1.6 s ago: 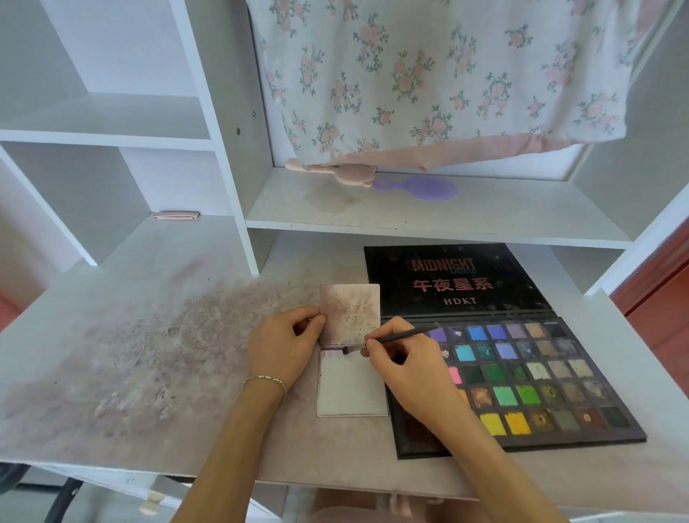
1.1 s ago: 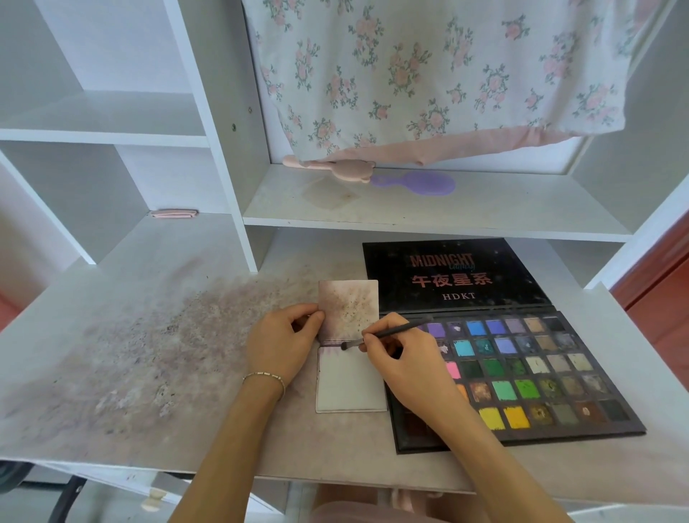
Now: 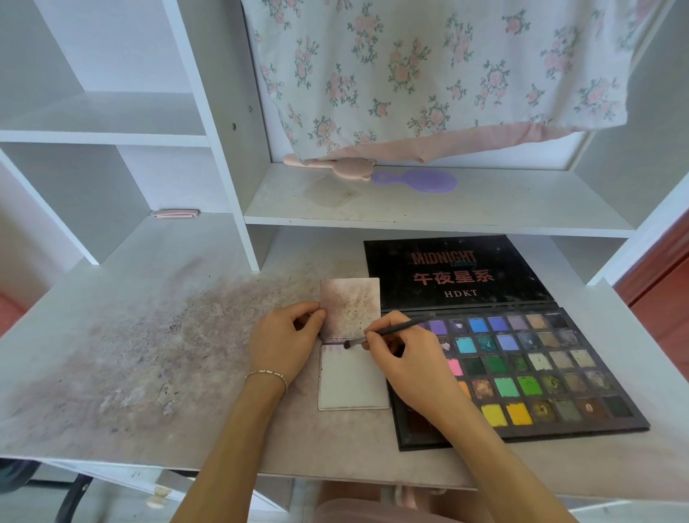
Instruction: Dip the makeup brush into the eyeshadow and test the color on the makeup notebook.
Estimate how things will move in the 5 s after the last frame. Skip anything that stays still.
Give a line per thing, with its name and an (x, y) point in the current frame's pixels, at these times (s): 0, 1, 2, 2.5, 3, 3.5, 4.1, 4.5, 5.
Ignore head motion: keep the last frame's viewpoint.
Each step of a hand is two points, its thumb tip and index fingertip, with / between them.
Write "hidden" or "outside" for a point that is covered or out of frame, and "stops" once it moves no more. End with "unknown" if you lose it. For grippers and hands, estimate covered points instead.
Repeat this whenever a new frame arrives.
black makeup brush: (388, 331) (549, 317) (536, 324) (409, 327) (396, 328) stops
right hand: (365, 331)/(366, 335) (516, 308)/(505, 302) (501, 318)/(497, 321) (387, 328)/(385, 329) (376, 328)/(375, 328) stops

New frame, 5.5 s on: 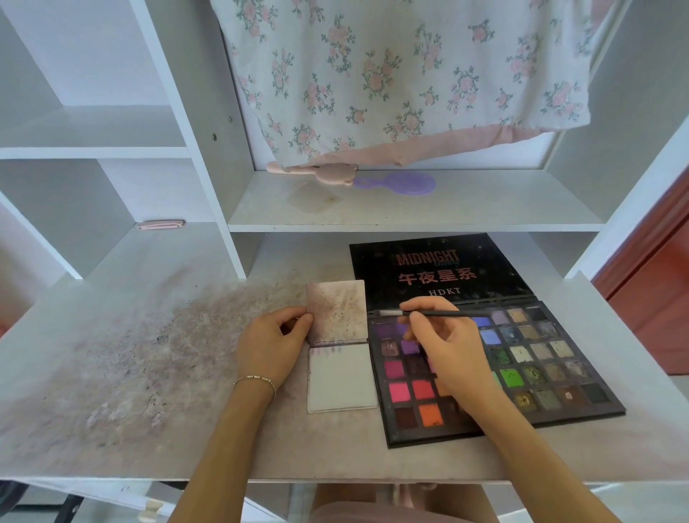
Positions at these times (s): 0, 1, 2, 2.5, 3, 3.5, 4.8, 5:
black makeup brush: (434, 313) (552, 300) (396, 323) (390, 327) (389, 329) (389, 328) (498, 319) (573, 310)
right hand: (408, 313)/(398, 309) (528, 297)/(522, 310) (374, 323)/(374, 326) (367, 327)/(367, 330) (367, 328)/(367, 333) (368, 328)/(369, 332) (467, 315)/(461, 313) (540, 303)/(530, 307)

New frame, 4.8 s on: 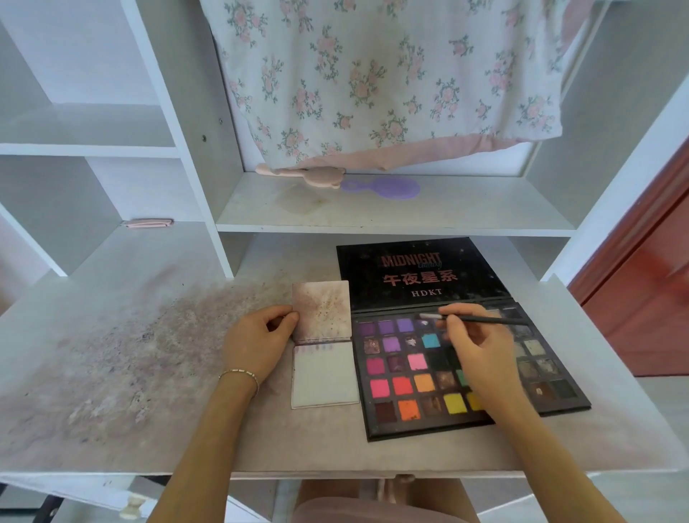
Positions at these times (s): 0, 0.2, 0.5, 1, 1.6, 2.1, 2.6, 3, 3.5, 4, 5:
black makeup brush: (474, 318) (543, 311) (554, 307) (541, 308) (479, 307) (380, 325) (379, 326) (379, 326) (378, 327) (379, 327) (562, 319)
right hand: (445, 314)/(439, 312) (514, 304)/(505, 308) (531, 302)/(519, 310) (519, 304)/(513, 311) (446, 306)/(442, 309) (358, 326)/(355, 330) (357, 327)/(355, 331) (356, 328)/(355, 332) (357, 329)/(355, 334) (357, 329)/(355, 334) (535, 305)/(521, 304)

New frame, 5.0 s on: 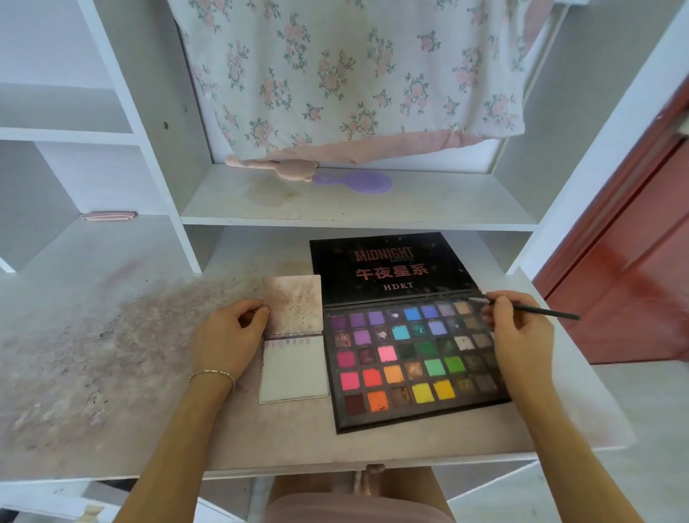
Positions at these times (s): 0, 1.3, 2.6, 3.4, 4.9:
black makeup brush: (524, 308) (487, 305) (356, 323) (361, 317) (381, 317)
right hand: (499, 296)/(487, 295) (460, 298)/(456, 299) (335, 325)/(334, 329) (342, 317)/(337, 318) (360, 320)/(355, 332)

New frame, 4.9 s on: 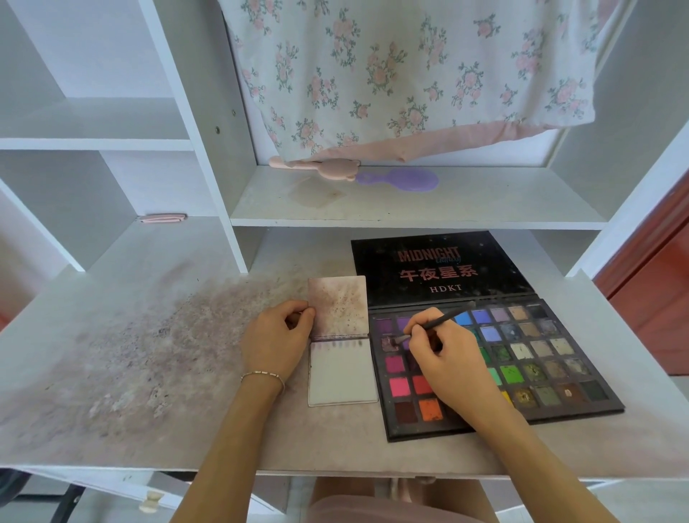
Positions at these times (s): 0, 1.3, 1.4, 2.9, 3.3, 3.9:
black makeup brush: (433, 322) (355, 337) (355, 339) (442, 318) (479, 331) (471, 333)
left hand: (308, 304)/(314, 304) (310, 306)/(317, 305) (310, 307)/(318, 305) (309, 306)/(315, 304) (313, 319)/(320, 315) (313, 319)/(319, 313)
right hand: (409, 324)/(405, 337) (333, 341)/(332, 343) (332, 342)/(331, 344) (408, 316)/(400, 309) (442, 329)/(439, 328) (438, 334)/(436, 340)

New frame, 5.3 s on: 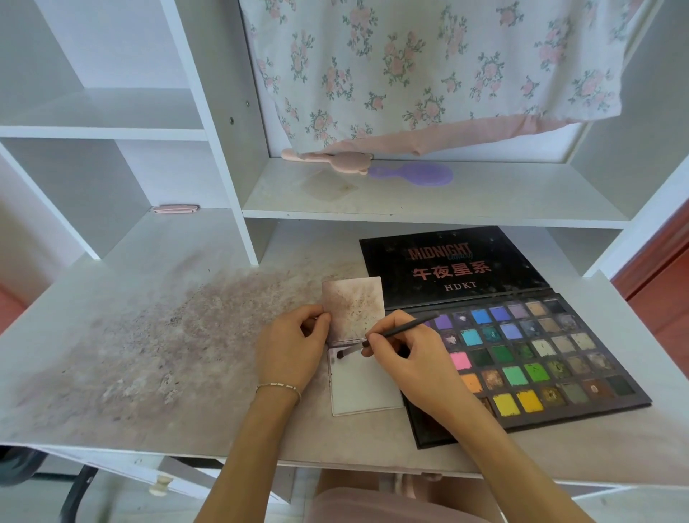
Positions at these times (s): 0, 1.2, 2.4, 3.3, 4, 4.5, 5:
black makeup brush: (386, 334) (385, 337) (453, 317) (495, 309) (490, 309) (504, 307) (405, 322)
right hand: (366, 333)/(365, 335) (362, 337)/(363, 339) (424, 313)/(414, 307) (466, 312)/(462, 328) (463, 312)/(461, 330) (474, 308)/(468, 317) (378, 324)/(373, 328)

